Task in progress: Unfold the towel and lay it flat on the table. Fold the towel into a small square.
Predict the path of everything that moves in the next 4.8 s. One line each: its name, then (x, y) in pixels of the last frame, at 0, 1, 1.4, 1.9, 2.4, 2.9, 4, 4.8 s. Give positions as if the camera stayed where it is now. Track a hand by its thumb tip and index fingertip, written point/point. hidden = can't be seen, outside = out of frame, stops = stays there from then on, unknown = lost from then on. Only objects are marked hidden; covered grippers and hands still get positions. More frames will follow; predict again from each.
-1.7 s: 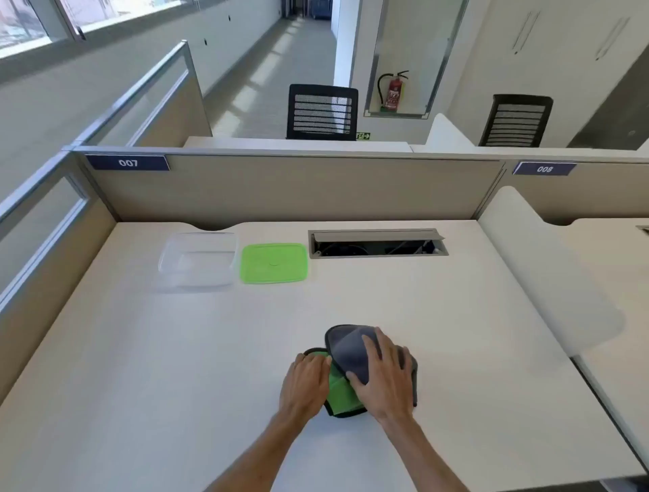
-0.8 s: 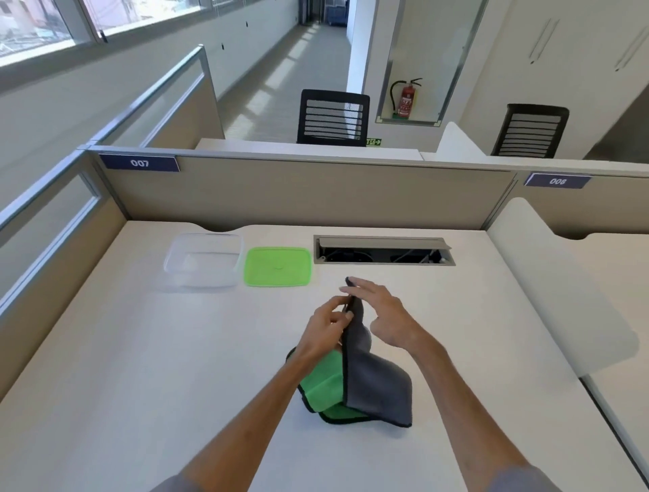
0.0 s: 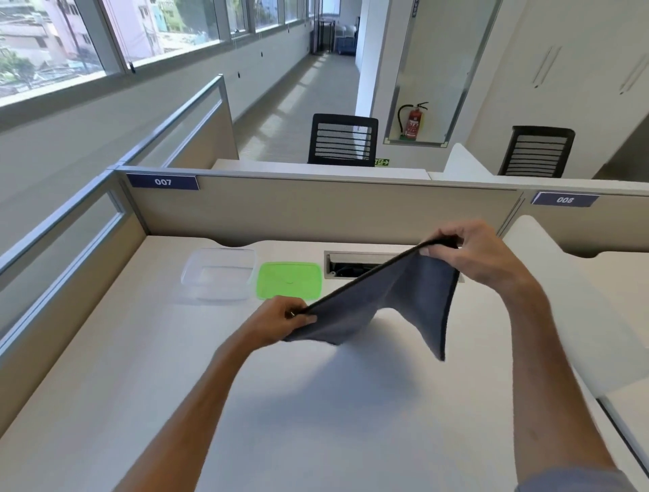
green and grey towel: (390, 292) (357, 334) (368, 267) (349, 364) (351, 393) (350, 391) (352, 357) (352, 343)
left hand: (314, 319)/(304, 327) (288, 279)/(287, 275) (280, 226)/(281, 218) (267, 420)/(271, 412) (273, 478)/(286, 454) (271, 472)/(278, 461) (288, 349)/(290, 347) (296, 305)/(290, 310)
right hand: (423, 251)/(422, 253) (439, 291)/(433, 286) (473, 237)/(466, 229) (429, 406)/(424, 400) outside/(410, 481) outside/(412, 483) (420, 364)/(413, 355) (409, 327)/(405, 320)

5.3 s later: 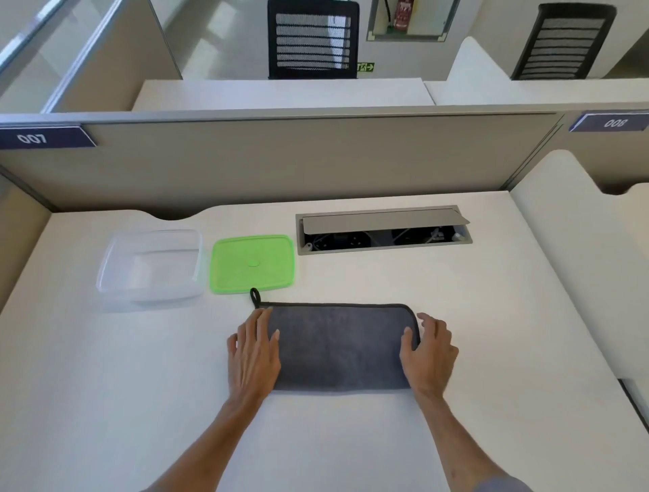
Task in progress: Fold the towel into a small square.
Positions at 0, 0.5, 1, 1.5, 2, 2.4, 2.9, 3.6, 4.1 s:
green and grey towel: (339, 347) (338, 350) (338, 355) (326, 353) (301, 342) (292, 341) (294, 343) (291, 350) (297, 367)
left hand: (273, 334)/(264, 313) (271, 367)/(264, 339) (285, 376)/(276, 341) (318, 355)/(323, 338) (317, 303)/(301, 311) (269, 315)/(265, 313) (267, 320)/(261, 314) (303, 330)/(316, 300) (304, 334)/(328, 325)
right hand: (410, 333)/(420, 322) (426, 390)/(427, 397) (413, 373)/(431, 392) (391, 356)/(399, 361) (296, 374)/(305, 355) (292, 396)/(285, 370) (300, 402)/(293, 373) (318, 371)/(335, 384) (323, 380)/(332, 377)

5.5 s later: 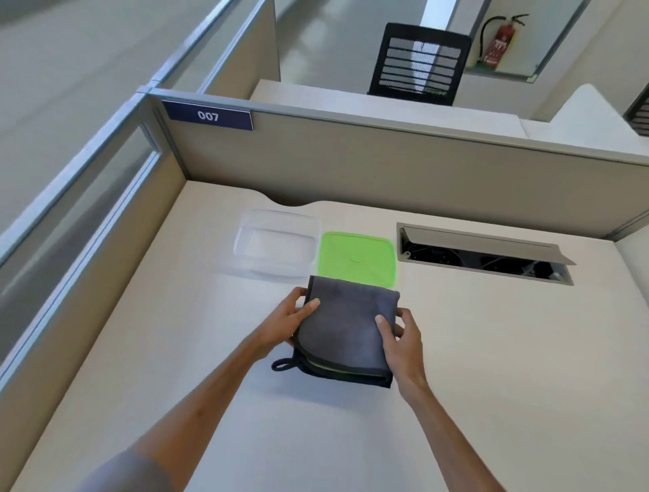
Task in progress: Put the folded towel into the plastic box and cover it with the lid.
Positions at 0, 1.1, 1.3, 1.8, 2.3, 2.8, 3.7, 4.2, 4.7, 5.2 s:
green and grey towel: (346, 330) (258, 204) (260, 211) (265, 227) (256, 225) (263, 229) (262, 232) (262, 232) (262, 232) hidden
green plastic lid: (357, 260) (357, 260) (357, 260) (357, 260) (357, 260) (357, 260) (354, 258) (341, 275) (287, 247) (274, 237)
left hand: (318, 299)/(317, 298) (249, 218)/(245, 199) (249, 227)/(244, 209) (248, 244)/(241, 227) (262, 221)/(264, 216) (259, 231)/(263, 224) (288, 273)/(301, 254) (320, 271)/(325, 245) (258, 223)/(263, 221) (240, 214)/(239, 210)
right hand: (380, 317)/(384, 316) (302, 228)/(309, 224) (303, 234)/(310, 231) (307, 264)/(323, 233) (300, 228)/(298, 222) (312, 244)/(302, 232) (350, 290)/(345, 282) (360, 278)/(343, 257) (336, 219)/(338, 205) (318, 236)/(316, 237)

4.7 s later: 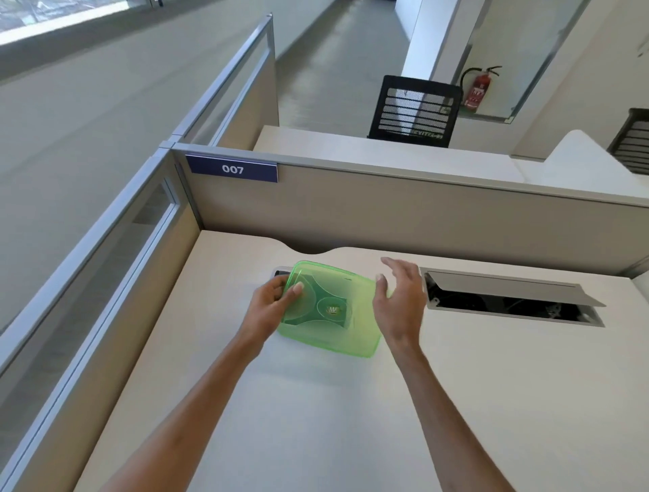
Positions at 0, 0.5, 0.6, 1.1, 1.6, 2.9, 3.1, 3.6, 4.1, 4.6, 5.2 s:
green plastic lid: (331, 308) (309, 294) (309, 293) (309, 297) (309, 297) (309, 299) (310, 299) (310, 302) (311, 302) (311, 306) (314, 307)
clear plastic box: (312, 309) (312, 309) (312, 309) (312, 309) (312, 309) (312, 309) (312, 309) (312, 309) (312, 309) (314, 295) (317, 296)
left hand: (299, 284)/(302, 281) (273, 272)/(270, 266) (274, 272)/(268, 265) (273, 274)/(266, 267) (276, 261)/(273, 270) (272, 266)/(272, 273) (273, 267)/(272, 274) (271, 271)/(271, 279) (269, 253)/(264, 262) (342, 270)/(337, 277) (337, 268)/(331, 266)
right hand: (383, 278)/(383, 262) (355, 292)/(353, 292) (353, 289)/(353, 290) (356, 293)/(355, 289) (357, 281)/(353, 284) (358, 281)/(358, 290) (349, 323)/(351, 336) (349, 327)/(354, 336) (362, 305)/(365, 319) (349, 276)/(354, 290) (352, 281)/(356, 291)

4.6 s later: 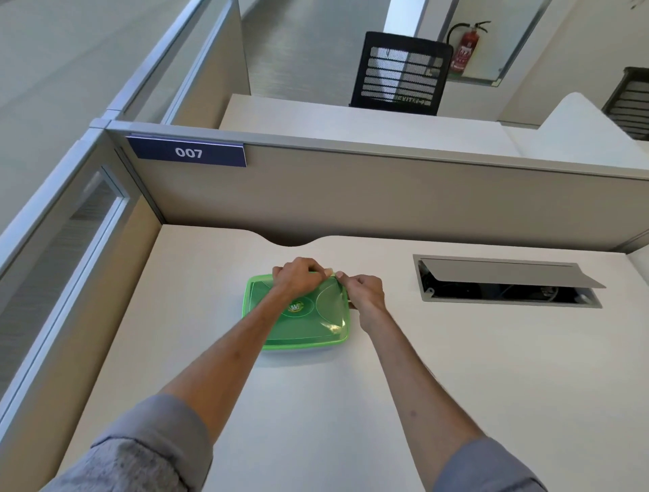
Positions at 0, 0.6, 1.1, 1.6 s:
green plastic lid: (296, 309) (300, 310) (308, 306) (320, 308)
clear plastic box: (296, 322) (300, 322) (307, 324) (320, 329)
left hand: (328, 268)/(324, 275) (323, 266)/(316, 263) (257, 288)/(259, 284) (297, 300)/(294, 275)
right hand: (337, 274)/(343, 289) (341, 279)/(345, 290) (337, 302)/(348, 279) (344, 307)/(350, 281)

